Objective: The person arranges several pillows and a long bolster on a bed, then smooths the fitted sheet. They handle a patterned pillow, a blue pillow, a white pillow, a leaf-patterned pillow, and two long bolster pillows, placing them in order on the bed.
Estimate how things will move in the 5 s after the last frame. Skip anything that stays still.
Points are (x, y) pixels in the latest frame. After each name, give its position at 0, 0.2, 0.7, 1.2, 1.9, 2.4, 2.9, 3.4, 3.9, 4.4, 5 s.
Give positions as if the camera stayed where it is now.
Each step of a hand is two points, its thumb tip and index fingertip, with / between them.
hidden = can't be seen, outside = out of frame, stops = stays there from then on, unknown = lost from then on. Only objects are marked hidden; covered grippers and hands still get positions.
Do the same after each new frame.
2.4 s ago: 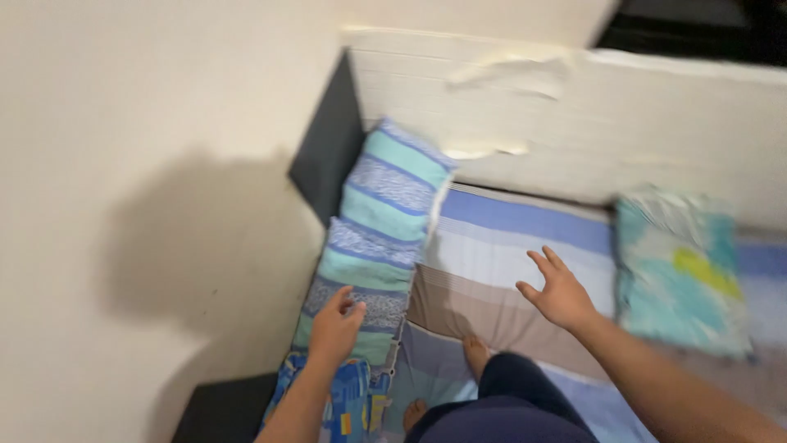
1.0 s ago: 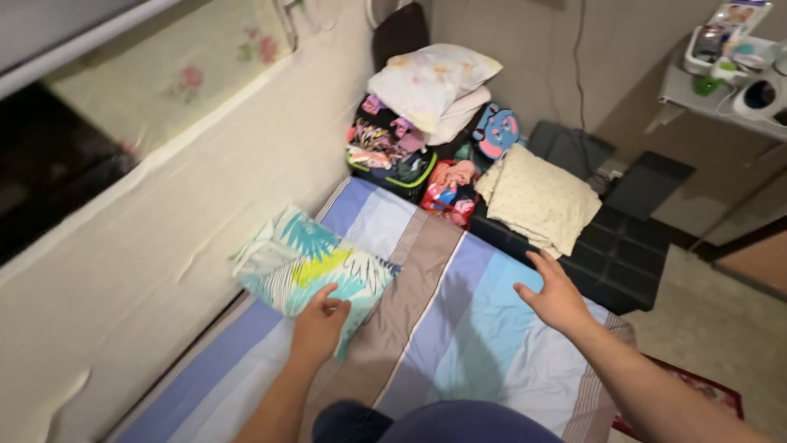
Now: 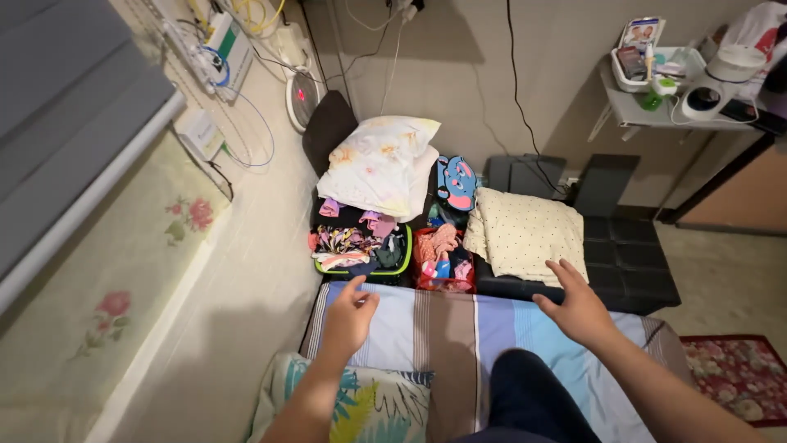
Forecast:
white floral pillow: (379, 165) (379, 165) (379, 165) (379, 165) (379, 165) (377, 157) (383, 162) (389, 147) (406, 138) (410, 138) (441, 161)
left hand: (378, 295)/(364, 278) (386, 268)/(373, 256) (375, 210)/(360, 212) (361, 177)/(345, 179) (344, 170)/(327, 169) (353, 169)/(327, 165) (343, 176)/(340, 183) (369, 134)/(365, 124) (370, 97)/(369, 87) (369, 79)/(368, 68) (412, 89)/(421, 78)
right hand: (535, 298)/(547, 262) (526, 271)/(538, 240) (507, 173)/(507, 150) (471, 158)/(466, 137) (432, 198)/(435, 177) (430, 207)/(436, 188) (426, 206)/(432, 187) (421, 185)/(429, 165) (420, 166)/(429, 145) (468, 160)/(463, 157) (487, 143)/(485, 129)

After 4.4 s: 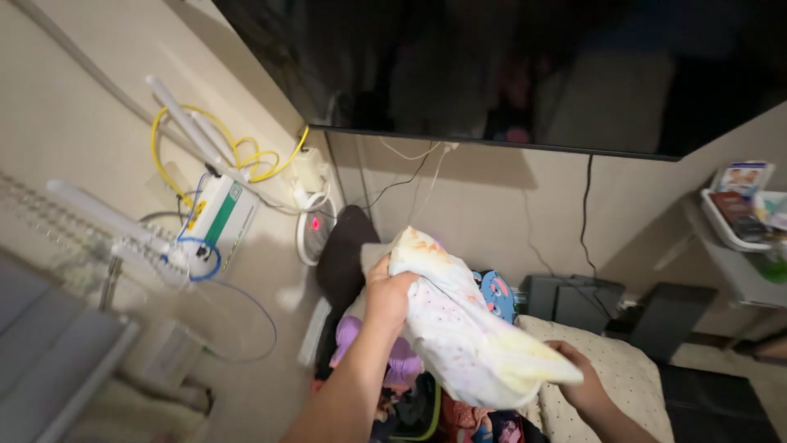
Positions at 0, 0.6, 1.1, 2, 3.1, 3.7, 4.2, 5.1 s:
white floral pillow: (465, 326) (541, 418) outside hidden hidden hidden outside outside
left hand: (419, 274)/(415, 249) (501, 338)/(517, 323) outside unknown
right hand: (548, 363)/(538, 353) (578, 346)/(566, 313) outside/(512, 418) outside unknown

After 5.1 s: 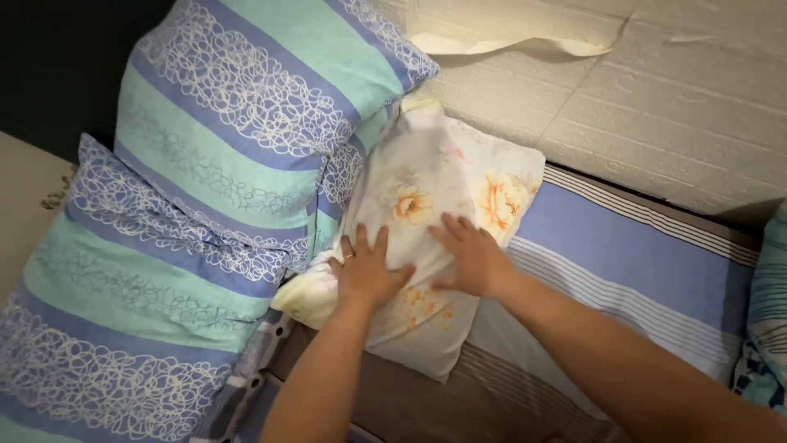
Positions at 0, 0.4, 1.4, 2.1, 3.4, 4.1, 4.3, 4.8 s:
white floral pillow: (424, 234) (429, 227) (428, 228) (436, 189) stops
left hand: (414, 266)/(384, 231) (413, 263)/(389, 226) (410, 245)/(385, 214) (426, 320)/(396, 263) unknown
right hand: (434, 287)/(430, 228) (430, 283)/(424, 222) (396, 215)/(407, 185) (598, 302)/(598, 250) unknown

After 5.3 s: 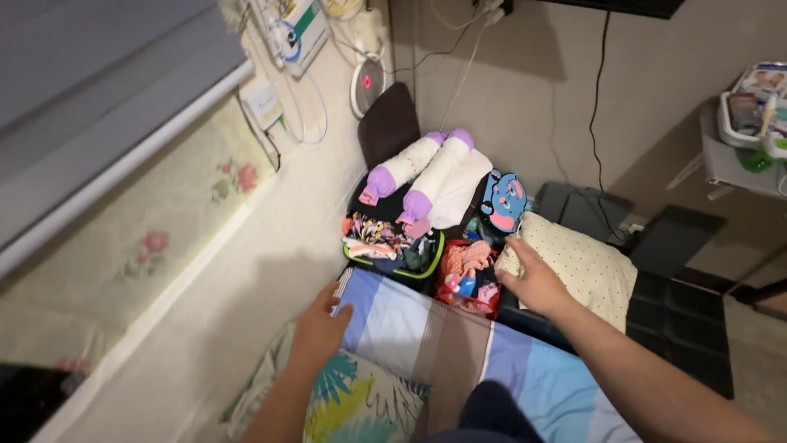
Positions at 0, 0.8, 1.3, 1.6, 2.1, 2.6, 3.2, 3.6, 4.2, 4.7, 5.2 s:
white bolster with purple ends: (403, 166) (403, 166) (403, 166) (403, 166) (407, 156) (416, 151) (370, 189) (307, 290) outside outside outside
white bolster with purple ends: (437, 177) (437, 177) (437, 177) (437, 177) (439, 171) (460, 177) (447, 180) (378, 244) outside outside outside
left hand: (348, 306)/(338, 285) (366, 212)/(357, 204) (379, 184)/(371, 181) (386, 188)/(371, 178) (395, 184)/(371, 171) (405, 172)/(399, 167) (351, 234)/(346, 229) (297, 369)/(287, 367) outside outside outside
right hand: (498, 272)/(507, 236) (464, 216)/(466, 193) (444, 193)/(442, 179) (441, 198)/(430, 185) (442, 189)/(422, 184) (445, 204)/(446, 203) (453, 188)/(447, 182) (397, 232)/(390, 229) outside outside outside

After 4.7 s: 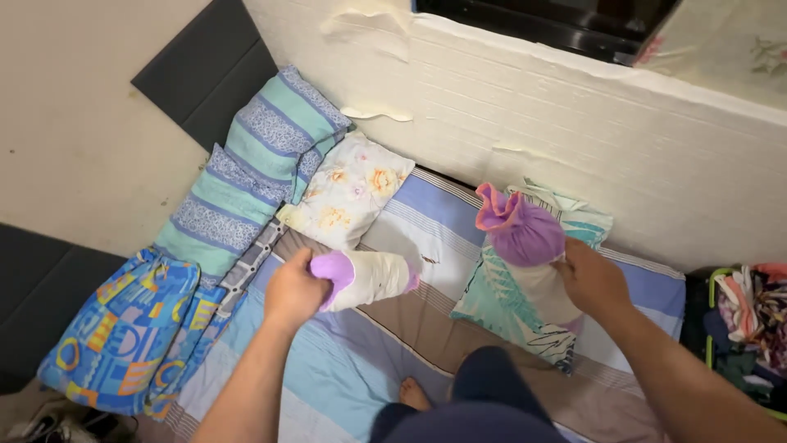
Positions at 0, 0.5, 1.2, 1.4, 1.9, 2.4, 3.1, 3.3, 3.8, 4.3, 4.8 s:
white bolster with purple ends: (365, 277) (342, 262) (311, 231) (319, 230) (381, 251) (378, 261) stops
white bolster with purple ends: (535, 252) (505, 231) (443, 223) (437, 215) (435, 205) (431, 212) (442, 221) (443, 220) (450, 197) (450, 204) (435, 192)
left hand: (325, 282)/(316, 271) (311, 266)/(310, 257) (292, 222)/(298, 217) (314, 228)/(321, 226) (336, 229)/(340, 222) (343, 231)/(341, 228) (322, 218)/(304, 216) (322, 221)/(298, 234) (308, 231)/(292, 232) (313, 235)/(305, 251) (322, 215)/(309, 221)
right hand: (554, 260)/(556, 238) (522, 232)/(522, 219) (442, 215)/(452, 208) (440, 215)/(444, 201) (434, 199)/(437, 195) (422, 196)/(423, 195) (430, 226)/(436, 206) (442, 226)/(447, 210) (452, 201)/(456, 191) (438, 208)/(449, 188) (443, 210)/(453, 188)

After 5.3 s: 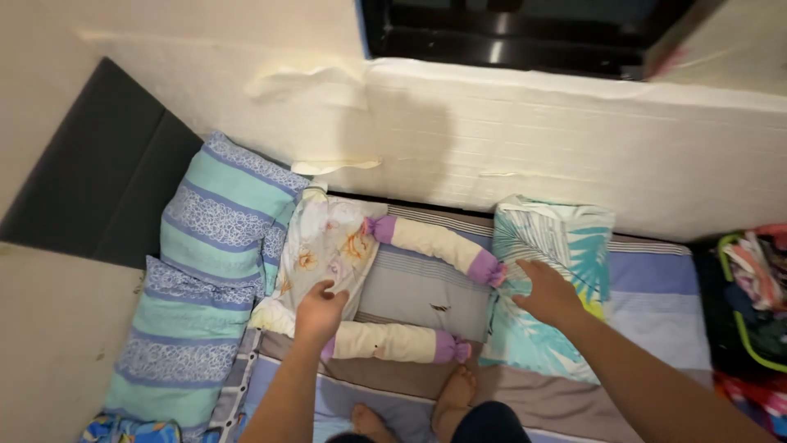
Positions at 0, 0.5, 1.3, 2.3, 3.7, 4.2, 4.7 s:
left hand: (346, 290)/(330, 285) (369, 299)/(358, 279) (470, 379)/(464, 346) outside outside outside outside
right hand: (512, 299)/(516, 264) (566, 365)/(583, 326) outside outside outside outside outside

